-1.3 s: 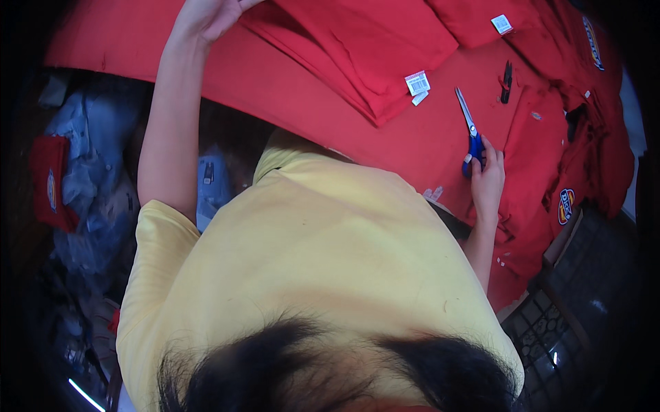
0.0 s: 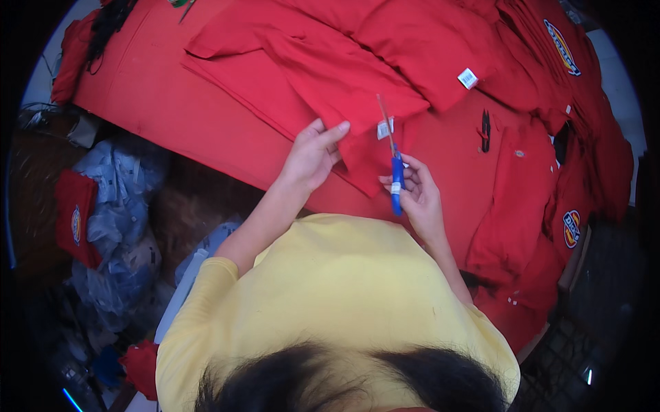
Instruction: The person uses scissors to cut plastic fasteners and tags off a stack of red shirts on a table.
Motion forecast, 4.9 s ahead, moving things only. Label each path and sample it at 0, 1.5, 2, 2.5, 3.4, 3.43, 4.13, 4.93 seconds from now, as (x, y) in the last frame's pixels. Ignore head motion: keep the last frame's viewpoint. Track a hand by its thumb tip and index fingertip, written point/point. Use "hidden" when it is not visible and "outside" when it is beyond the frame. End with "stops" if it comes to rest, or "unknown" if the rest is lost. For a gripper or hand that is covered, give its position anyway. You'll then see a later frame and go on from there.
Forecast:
blue-handled scissors: (396, 162) (378, 168) (379, 172) (380, 171) (367, 153) (367, 153) (376, 151) (376, 169)
left hand: (343, 123)/(346, 113) (348, 128)/(349, 112) (349, 128)/(350, 113) (351, 135)/(348, 114) (341, 128)/(335, 96) (341, 128)/(336, 96) (337, 119)/(342, 107) (335, 127)/(334, 100)
right hand: (393, 188)/(399, 157) (387, 197)/(390, 164) (386, 200)/(393, 167) (387, 200)/(392, 168) (375, 185)/(378, 148) (375, 184)/(377, 148) (395, 171)/(379, 153) (383, 198)/(390, 167)

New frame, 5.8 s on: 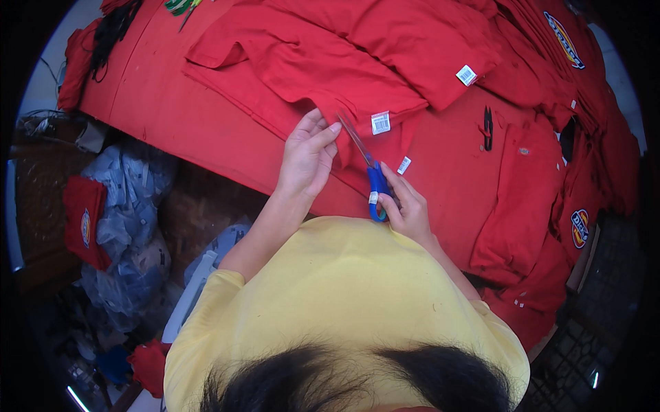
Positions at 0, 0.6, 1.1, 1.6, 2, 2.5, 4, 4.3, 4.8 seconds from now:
blue-handled scissors: (372, 168) (369, 162) (369, 161) (388, 175) (384, 187) (376, 166) (350, 131) stops
red shirt with barcode tag: (326, 76) (325, 73) (325, 73) (325, 77) (325, 76) (324, 76) (317, 63) stops
left hand: (335, 125)/(332, 104) (339, 129)/(340, 108) (341, 132)/(341, 108) (332, 122)/(332, 102) (329, 118)/(330, 100) (323, 114)/(325, 105) (321, 110)/(317, 82) (314, 101)/(313, 77) (309, 103)/(309, 83)
right hand: (381, 196)/(384, 166) (376, 193)/(382, 160) (383, 185)/(377, 162) (423, 187)/(387, 182) (415, 198)/(387, 197) (386, 197)/(390, 164) (362, 160)/(361, 128) (363, 157)/(358, 130) (356, 163)/(360, 126)

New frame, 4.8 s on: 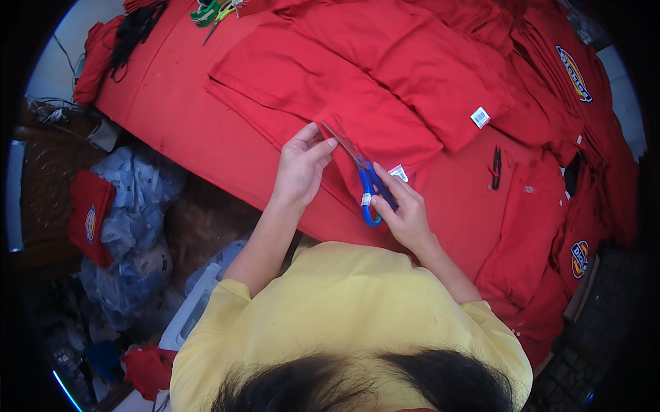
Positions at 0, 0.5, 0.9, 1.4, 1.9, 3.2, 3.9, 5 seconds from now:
blue-handled scissors: (364, 169) (363, 169) (358, 161) (347, 155) (348, 159) (323, 142) (311, 134) (293, 116)
red shirt with barcode tag: (340, 100) (340, 99) (337, 99) (334, 96) (334, 96) (320, 90) (308, 86) (300, 76)
left hand: (332, 139)/(333, 118) (335, 142)/(330, 115) (325, 135)/(321, 109) (321, 136)/(314, 108) (307, 125)/(306, 105) (285, 116)/(282, 96) (280, 112)/(278, 91) (257, 93)/(259, 77)
right hand: (372, 199)/(378, 164) (373, 197)/(374, 169) (370, 189)/(367, 163) (360, 182)/(362, 148) (359, 185)/(358, 156) (336, 165)/(335, 135) (324, 153)/(324, 128) (303, 141)/(305, 110)

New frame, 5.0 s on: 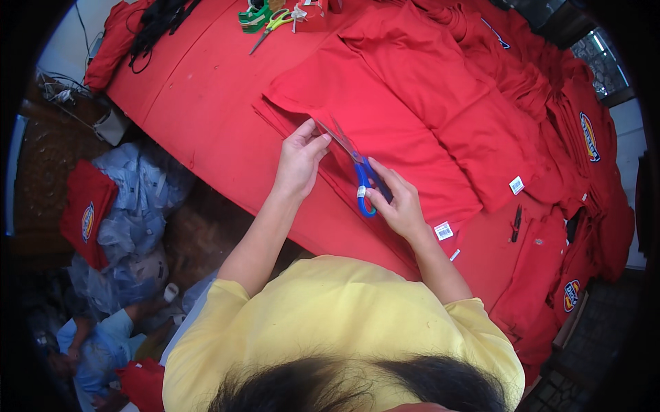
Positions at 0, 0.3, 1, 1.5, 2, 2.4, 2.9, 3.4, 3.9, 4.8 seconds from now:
blue-handled scissors: (360, 164) (359, 160) (360, 169) (361, 167) (358, 158) (352, 149) (348, 144) (334, 132) (329, 132) (330, 119)
left hand: (329, 134)/(331, 116) (332, 138)/(331, 119) (320, 134)/(324, 124) (328, 137)/(328, 121) (325, 133)/(324, 111) (323, 130)/(322, 107) (324, 127)/(321, 103) (307, 112)/(306, 94) (299, 103)/(300, 87) (296, 97)/(297, 81)
right hand: (369, 192)/(373, 160) (371, 187)/(369, 163) (369, 200)/(376, 164) (374, 193)/(372, 166) (370, 185)/(368, 161) (364, 177)/(363, 149) (360, 172)/(359, 145) (346, 157)/(345, 129) (341, 158)/(342, 129) (345, 142)/(338, 120)

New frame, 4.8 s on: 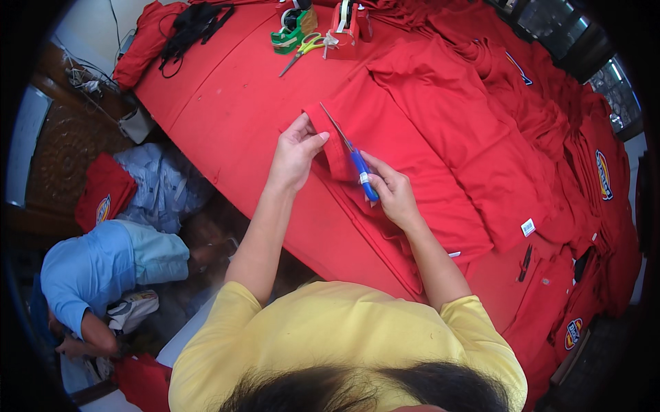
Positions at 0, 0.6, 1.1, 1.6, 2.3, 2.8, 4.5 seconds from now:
blue-handled scissors: (355, 154) (363, 151) (360, 159) (490, 287) (490, 318) (490, 318) (486, 303)
red shirt with barcode tag: (398, 153) (402, 150) (405, 155) (398, 190) (417, 205) (417, 214) (506, 196)
red shirt with barcode tag: (376, 236) (376, 236) (376, 236) (376, 236) (376, 236) (376, 236) (388, 196)
left hand: (324, 129)/(326, 113) (330, 138)/(325, 110) (330, 141)/(327, 114) (361, 172)/(365, 158) (378, 226)/(379, 207) (398, 200)/(384, 162) (365, 210)/(348, 212)
right hand: (367, 177)/(362, 154) (368, 175)/(373, 148) (377, 177)/(366, 161) (484, 306)/(496, 288) (427, 282)/(424, 270) (438, 310)/(438, 307) (492, 321)/(501, 303)

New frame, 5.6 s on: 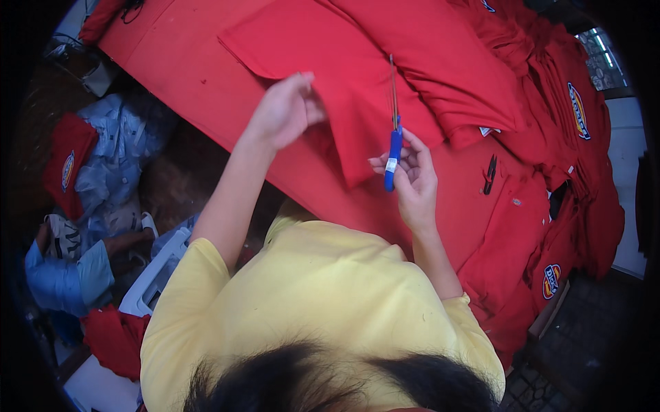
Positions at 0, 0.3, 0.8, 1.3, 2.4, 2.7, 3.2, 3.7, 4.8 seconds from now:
blue-handled scissors: (396, 134) (401, 152) (370, 177) (371, 176) (371, 170) (368, 162) (369, 158) (365, 149) (349, 134)
red shirt with barcode tag: (351, 98) (355, 89) (360, 89) (357, 88) (353, 87) (355, 82) (354, 78) (350, 76) (340, 75)
left hand: (307, 71)/(324, 75) (338, 86)/(338, 84) (343, 127)/(349, 115) (352, 131)/(357, 116) (346, 125)/(350, 107) (349, 135)/(350, 108) (347, 131)/(348, 104) (342, 126)/(344, 102) (321, 114)/(321, 94)
right hand: (391, 165)/(400, 133) (395, 178)/(401, 152) (364, 206)/(379, 180) (367, 205)/(379, 178) (376, 197)/(374, 172) (369, 192)/(373, 164) (371, 186)/(374, 156) (370, 177)/(372, 148) (357, 167)/(363, 132)

